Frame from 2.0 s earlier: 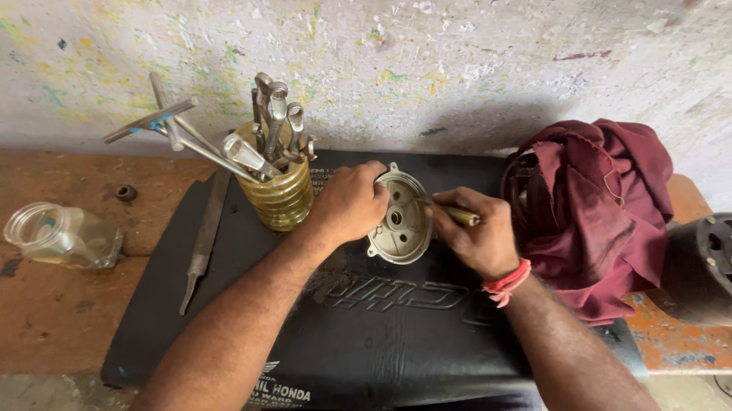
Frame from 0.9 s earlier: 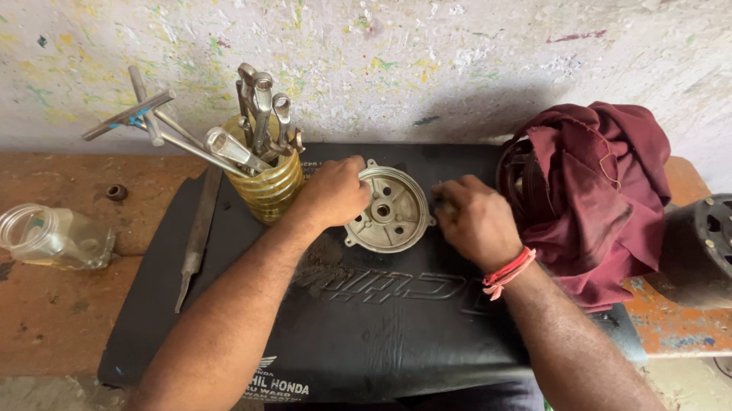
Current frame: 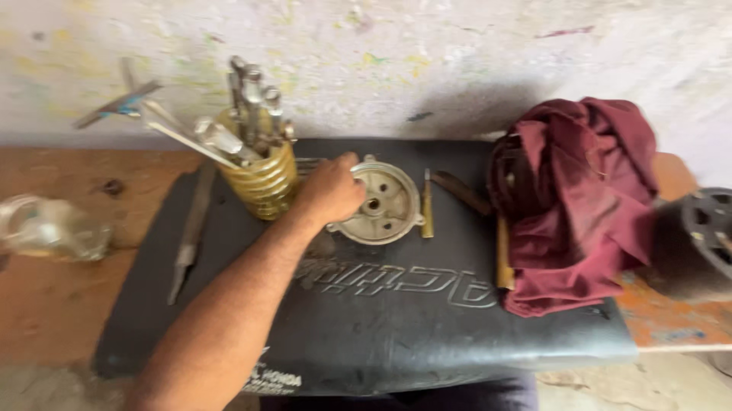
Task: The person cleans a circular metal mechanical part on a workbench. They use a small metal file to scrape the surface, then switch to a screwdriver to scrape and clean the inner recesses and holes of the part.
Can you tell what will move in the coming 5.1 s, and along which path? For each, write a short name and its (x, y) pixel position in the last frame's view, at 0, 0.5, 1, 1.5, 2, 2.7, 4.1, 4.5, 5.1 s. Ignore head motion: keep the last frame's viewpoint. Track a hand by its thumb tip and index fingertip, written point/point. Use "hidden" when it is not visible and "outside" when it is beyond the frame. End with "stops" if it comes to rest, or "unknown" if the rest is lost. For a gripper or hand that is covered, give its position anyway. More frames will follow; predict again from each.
circular metal housing cover: (374, 203) (376, 203) (386, 212) (389, 209) stops
long green-handled screwdriver: hidden hidden (610, 269) (546, 157) (536, 133) (530, 122) (527, 110) (534, 121) (526, 131)
left hand: (356, 180)/(350, 167) (362, 182)/(356, 165) (372, 184)/(368, 168) (369, 179)/(366, 177) (367, 180)/(369, 173) (366, 182)/(369, 172) (365, 182)/(366, 171) (365, 181)/(365, 177) (365, 180)/(363, 178)
right hand: (503, 327)/(517, 280) (542, 317)/(552, 275) (463, 199)/(443, 200) (408, 188)/(412, 185) (407, 187)/(413, 183) stops

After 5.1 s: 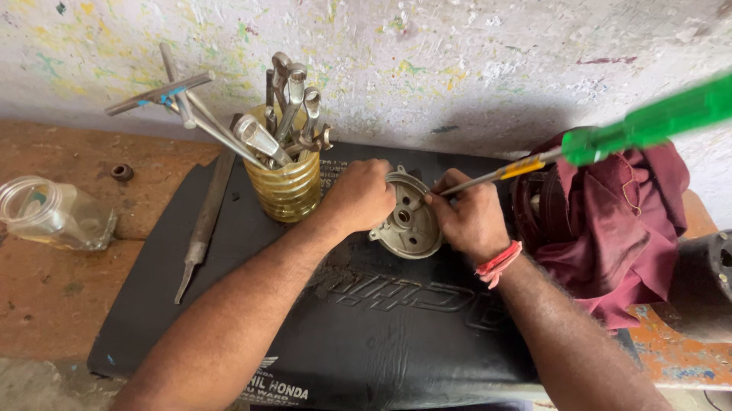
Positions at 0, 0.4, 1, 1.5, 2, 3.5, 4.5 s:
long green-handled screwdriver: (558, 154) (544, 188) (577, 160) (570, 172) (573, 213) (583, 198) (557, 260)
left hand: (385, 188)/(382, 185) (387, 187)/(382, 182) (379, 190)/(379, 163) (375, 189)/(373, 171) (378, 189)/(376, 170) (380, 189)/(382, 166) (383, 190)/(383, 170)
right hand: (424, 201)/(432, 198) (419, 204)/(428, 200) (434, 212)/(436, 210) (430, 211)/(438, 203) (431, 213)/(435, 206) (439, 225)/(445, 222) (437, 218)/(440, 210)

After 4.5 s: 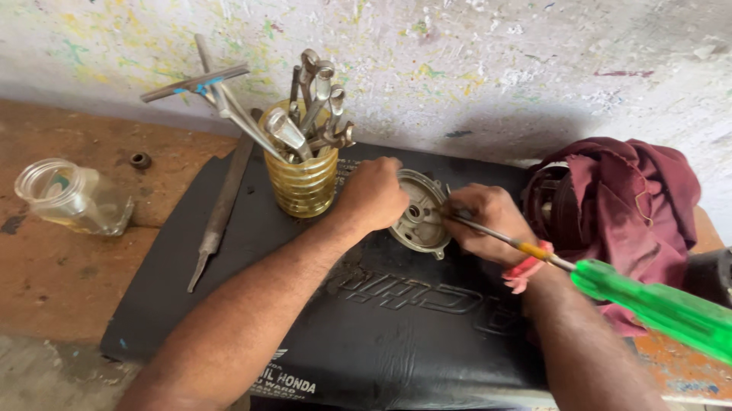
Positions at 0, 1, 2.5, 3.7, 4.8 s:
long green-handled screwdriver: (568, 267) (611, 220) (592, 189) (594, 227) (584, 252)

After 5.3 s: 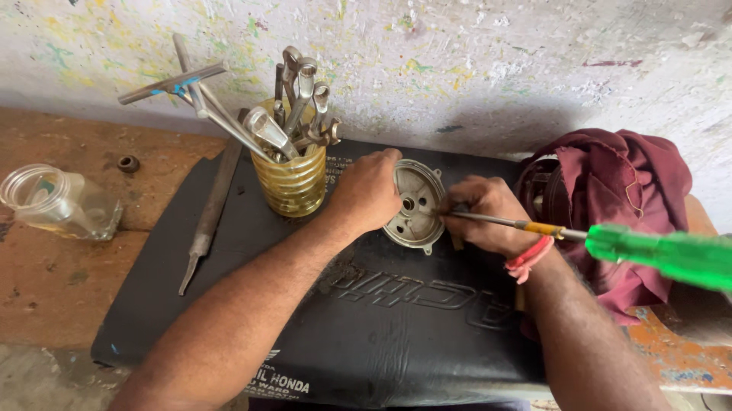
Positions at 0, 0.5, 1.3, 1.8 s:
long green-handled screwdriver: (581, 236) (593, 226) (576, 221) (585, 251)
right hand: (441, 212)/(439, 203) (441, 204)/(443, 196) (435, 201)/(433, 192) (444, 187)/(448, 180)

